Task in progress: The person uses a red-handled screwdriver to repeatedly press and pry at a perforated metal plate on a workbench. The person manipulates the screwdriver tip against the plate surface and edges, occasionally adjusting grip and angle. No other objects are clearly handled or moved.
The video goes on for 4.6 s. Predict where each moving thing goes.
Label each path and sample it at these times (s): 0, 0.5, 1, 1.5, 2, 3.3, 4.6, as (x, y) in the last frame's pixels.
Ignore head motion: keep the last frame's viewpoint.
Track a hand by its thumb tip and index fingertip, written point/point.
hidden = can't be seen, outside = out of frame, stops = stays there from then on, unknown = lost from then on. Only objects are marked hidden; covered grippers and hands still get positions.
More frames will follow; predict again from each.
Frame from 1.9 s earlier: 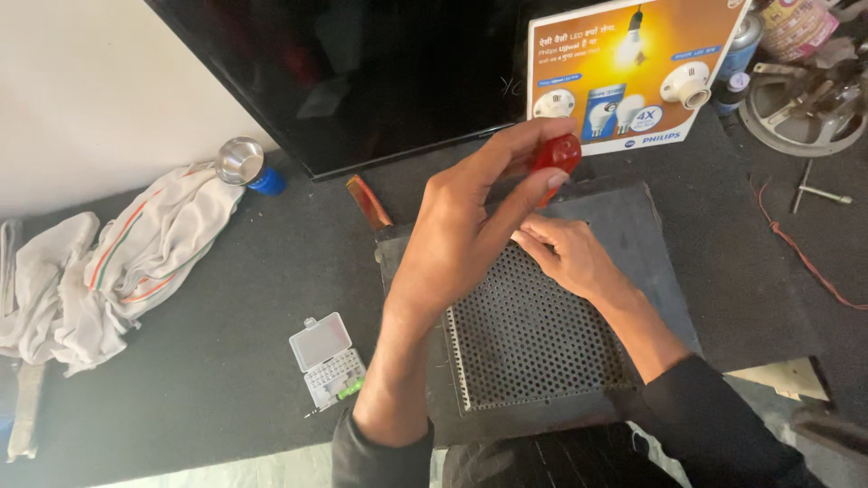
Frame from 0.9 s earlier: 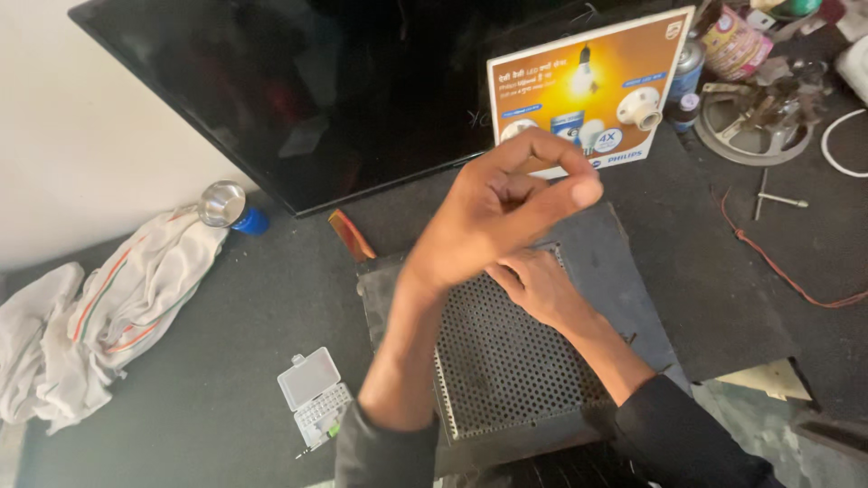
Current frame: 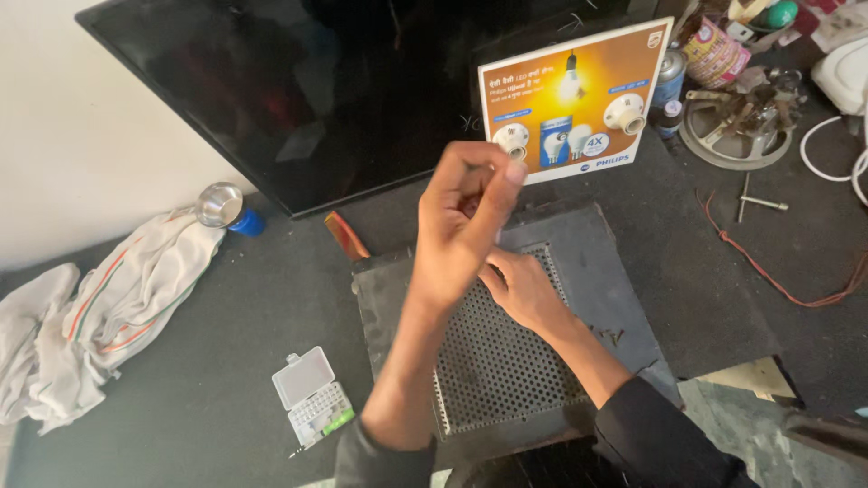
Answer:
red-handled screwdriver: (471, 206) (468, 215) (465, 223) (496, 199) (467, 198) (466, 202) (486, 200)
left hand: (509, 175)/(506, 172) (482, 166)/(494, 191) (484, 247)/(490, 196) (510, 221)/(505, 167) (498, 191)/(452, 180) (497, 195)/(460, 154) (495, 224)/(487, 176)
right hand: (478, 269)/(481, 260) (480, 278)/(492, 280) (465, 265)/(472, 259) (475, 264)/(478, 255) (471, 263)/(475, 255) (473, 264)/(475, 255) (474, 262)/(472, 248)

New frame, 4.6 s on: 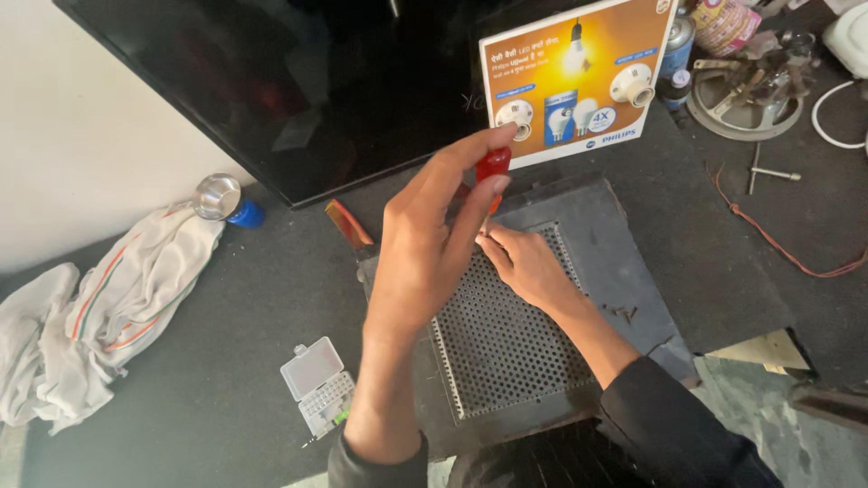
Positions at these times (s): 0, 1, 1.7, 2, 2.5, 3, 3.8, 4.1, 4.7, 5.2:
red-handled screwdriver: (492, 169) (467, 178) (472, 175) (482, 167) (470, 177) (458, 185) (447, 186) (447, 188) (476, 188) (526, 195)
left hand: (503, 194)/(493, 144) (498, 193)/(474, 133) (499, 177)/(479, 136) (498, 175)/(462, 112) (502, 190)/(464, 127) (489, 197)/(450, 145) (483, 193)/(439, 150) (480, 187)/(431, 150) (479, 158)/(430, 137) (549, 184)/(507, 156)
right hand: (480, 243)/(478, 229) (480, 245)/(476, 232) (482, 248)/(471, 238) (487, 244)/(474, 235) (483, 246)/(471, 238) (476, 247)/(469, 237) (477, 251)/(478, 238) (484, 245)/(484, 229) (578, 276)/(573, 250) (610, 299)/(609, 277)

